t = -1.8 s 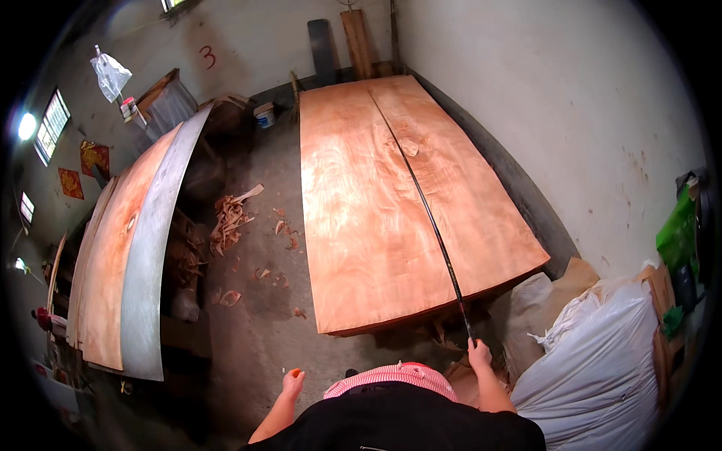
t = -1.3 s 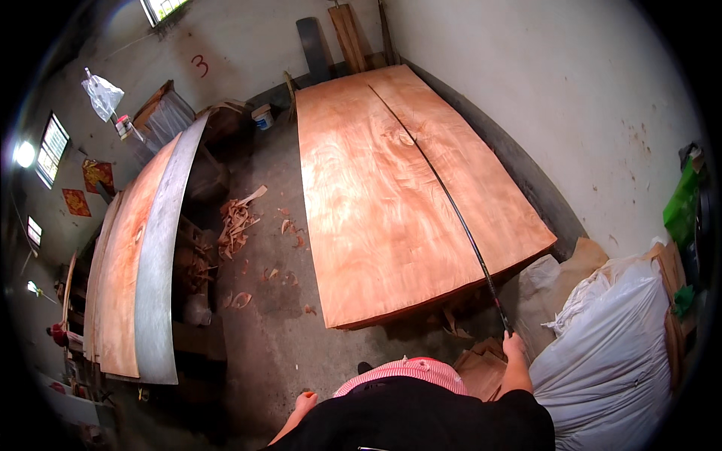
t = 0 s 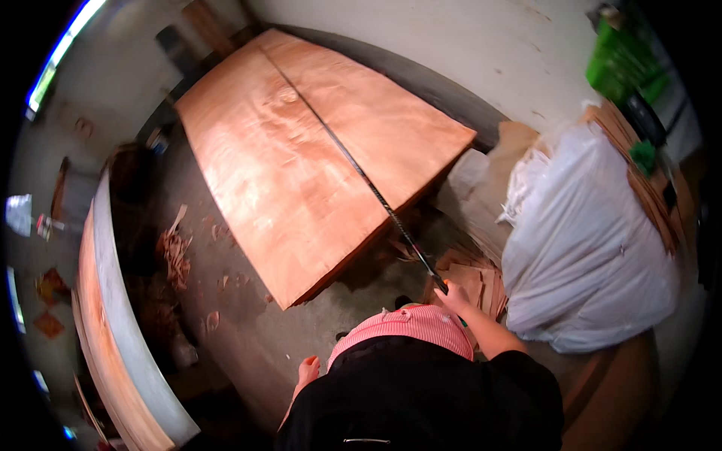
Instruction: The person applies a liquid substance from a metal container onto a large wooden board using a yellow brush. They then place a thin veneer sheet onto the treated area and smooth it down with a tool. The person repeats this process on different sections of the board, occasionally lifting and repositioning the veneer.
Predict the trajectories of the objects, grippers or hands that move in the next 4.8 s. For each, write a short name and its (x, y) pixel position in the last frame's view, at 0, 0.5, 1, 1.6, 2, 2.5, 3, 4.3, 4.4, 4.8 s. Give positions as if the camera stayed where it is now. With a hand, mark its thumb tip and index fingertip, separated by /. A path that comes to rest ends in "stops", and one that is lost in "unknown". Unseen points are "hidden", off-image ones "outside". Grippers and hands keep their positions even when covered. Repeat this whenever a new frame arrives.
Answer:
long black rod: (354, 165) (279, 184) (194, 233) (160, 267) (143, 255) (129, 256) (129, 258) (127, 298) (131, 308) (135, 349)
large veneer sheet with a knot hole: (104, 344) (104, 344) (104, 344) (104, 344) (104, 344) (104, 344) (113, 406) (109, 390) (106, 390) (135, 356)
dark utility knife: hidden hidden (247, 285) hidden hidden hidden hidden hidden (124, 369) (140, 393)
left hand: (318, 358)/(317, 357) (294, 367)/(293, 366) (279, 397)/(281, 399) (232, 416)/(236, 419) (186, 425)/(186, 433) (178, 428)/(177, 437) (168, 439)/(173, 444) (178, 432)/(188, 438) (160, 423)/(167, 424) (158, 429)/(161, 429)
right hand: (436, 290)/(445, 288) (359, 289)/(368, 284) (247, 298)/(253, 296) (173, 311)/(178, 315) (162, 307)/(167, 310) (155, 318)/(160, 321) (155, 325)/(160, 327) (126, 368)/(130, 369) (127, 377)/(131, 377) (139, 397)/(144, 396)

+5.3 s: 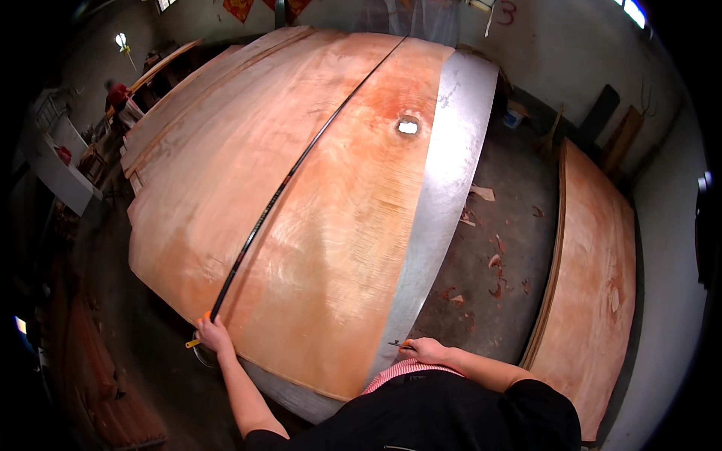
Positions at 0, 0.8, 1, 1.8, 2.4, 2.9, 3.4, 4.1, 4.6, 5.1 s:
long black rod: (293, 170) (276, 166) stops
large veneer sheet with a knot hole: (305, 175) (305, 175) (305, 175) (305, 175) (323, 146) (329, 133) (345, 144) (279, 166) stops
dark utility knife: (402, 345) (478, 262) (496, 246) (462, 155) (446, 119) (447, 102) (468, 118) (476, 189) (488, 212) (446, 245)
left hand: (218, 318)/(209, 316) (437, 272)/(431, 269) (447, 257)/(440, 256) (452, 184)/(457, 192) (409, 200)/(409, 199) (408, 218)/(407, 219) (418, 218)/(425, 219) (458, 239)/(455, 246) (503, 290)/(501, 298) (486, 339)/(480, 343)
right hand: (403, 353)/(403, 348) (481, 270)/(479, 265) (500, 252)/(498, 247) (471, 161)/(465, 152) (444, 119)/(446, 123) (440, 100)/(441, 105) (464, 120)/(467, 124) (480, 190)/(480, 191) (494, 214)/(493, 212) (452, 249)/(450, 252)

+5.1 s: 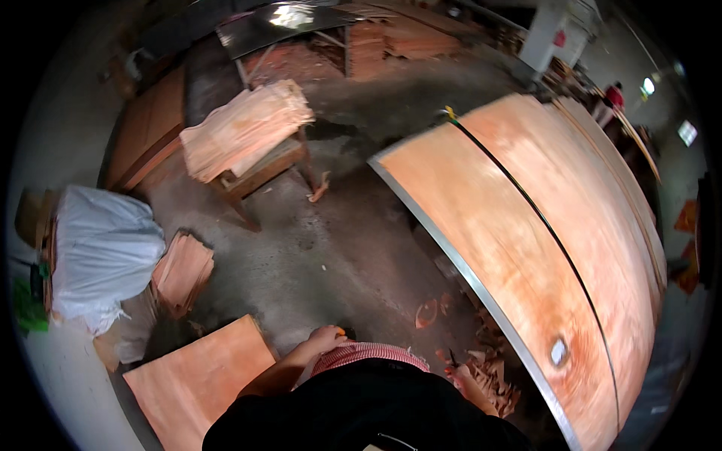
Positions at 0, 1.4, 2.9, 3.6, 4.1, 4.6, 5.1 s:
dark utility knife: (453, 361) (370, 219) (337, 366) (402, 406) (503, 407) (545, 387) (545, 389)
veneer scrap with cutouts: hidden (254, 111) (353, 185) (551, 231) (561, 321) (537, 343) (537, 346)
left hand: (344, 339)/(341, 334) (243, 122)/(240, 115) (345, 157)/(348, 168) (541, 209)/(542, 217) (553, 313)/(547, 320) (530, 365)/(521, 375) (538, 340)/(546, 328)
right hand: (447, 364)/(444, 364) (364, 222)/(364, 228) (331, 363)/(329, 365) (394, 407)/(390, 407) (502, 405)/(497, 405) (544, 383)/(540, 384) (541, 387)/(539, 387)

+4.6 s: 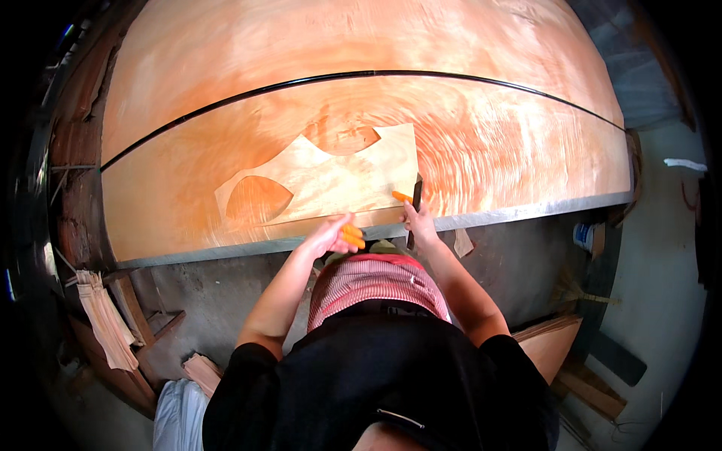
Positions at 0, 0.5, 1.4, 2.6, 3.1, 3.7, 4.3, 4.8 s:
dark utility knife: (416, 201) (419, 201) (353, 221) (332, 181) (333, 182) (369, 155) (419, 200) (422, 205)
veneer scrap with cutouts: (327, 183) (332, 186) (329, 187) (319, 201) (327, 196) (337, 190) (341, 193) (336, 189)
left hand: (346, 215)/(355, 230) (318, 187)/(307, 166) (314, 190)/(300, 170) (322, 194)/(300, 168) unknown
right hand: (405, 201)/(405, 205) (409, 207)/(409, 206) (369, 237)/(364, 227) (347, 166)/(341, 170) (351, 163)/(344, 168) (396, 151)/(388, 153) (422, 212)/(430, 204) (428, 223)/(432, 205)

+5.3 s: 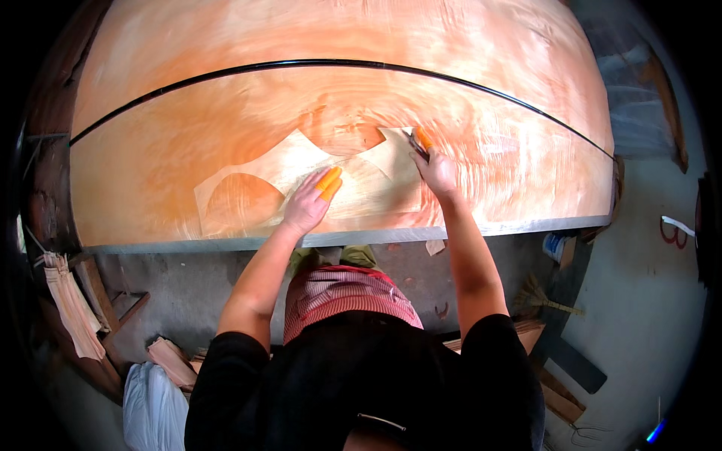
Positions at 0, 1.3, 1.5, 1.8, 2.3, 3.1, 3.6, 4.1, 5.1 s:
dark utility knife: (417, 147) (456, 328) (461, 321) (461, 289) hidden (606, 218) (520, 201) (414, 214) (411, 210)
veneer scrap with cutouts: (316, 180) (386, 282) (406, 286) (429, 273) hidden hidden hidden hidden hidden
leaf-shaped veneer patch: (359, 189) (352, 188) (352, 188) (352, 188) (352, 188) (352, 188) (352, 188) (352, 188) (342, 185)
white tape strip: (678, 225) (678, 225) (678, 225) (678, 225) (678, 225) hidden hidden (383, 256) (412, 200)
left hand: (331, 195)/(339, 180) (302, 288)/(304, 281) (299, 275)/(302, 269) (291, 269)/(294, 262) (333, 268)/(334, 260) (323, 270)/(321, 262) (354, 249)/(351, 239) (381, 233)/(377, 229) (379, 231)/(379, 200)
right hand: (418, 158)/(428, 150) (451, 326)/(453, 328) (456, 322)/(457, 325) (463, 288)/(473, 288) unknown

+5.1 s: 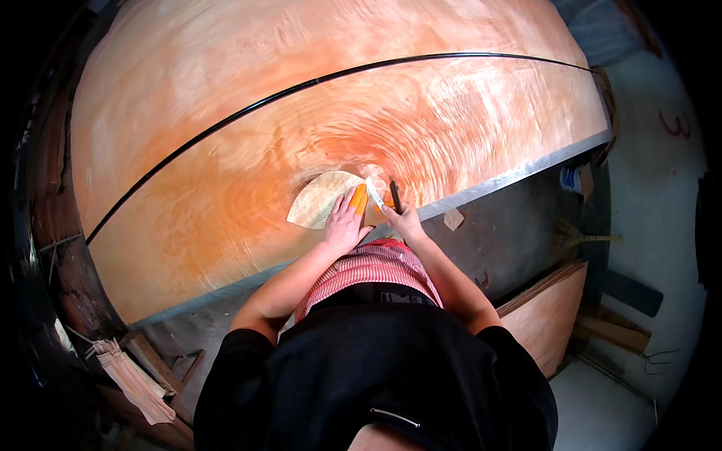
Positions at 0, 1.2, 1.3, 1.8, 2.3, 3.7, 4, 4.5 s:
large veneer sheet with a knot hole: (319, 90) (319, 90) (319, 90) (319, 90) (319, 90) (319, 90) (319, 90) (264, 117)
dark utility knife: (396, 198) (333, 171) (333, 170) (343, 177) (367, 213) (336, 216) (373, 246) (379, 245)
white tape strip: (375, 193) (310, 186) (308, 186) (330, 210) (350, 231) (325, 248) (346, 248) (355, 255)
left hand: (372, 228)/(363, 201) (333, 223)/(320, 197) (332, 221)/(318, 196) (324, 204)/(318, 191) (353, 248)/(351, 221) (312, 251)/(301, 224) (313, 278)/(312, 279) (232, 247)/(246, 252)
right hand: (384, 206)/(385, 210) (330, 186)/(334, 189) (330, 186)/(334, 189) (349, 185)/(356, 185) (363, 228)/(362, 230) (336, 229)/(342, 221) (384, 254)/(381, 239) (385, 247)/(376, 234)

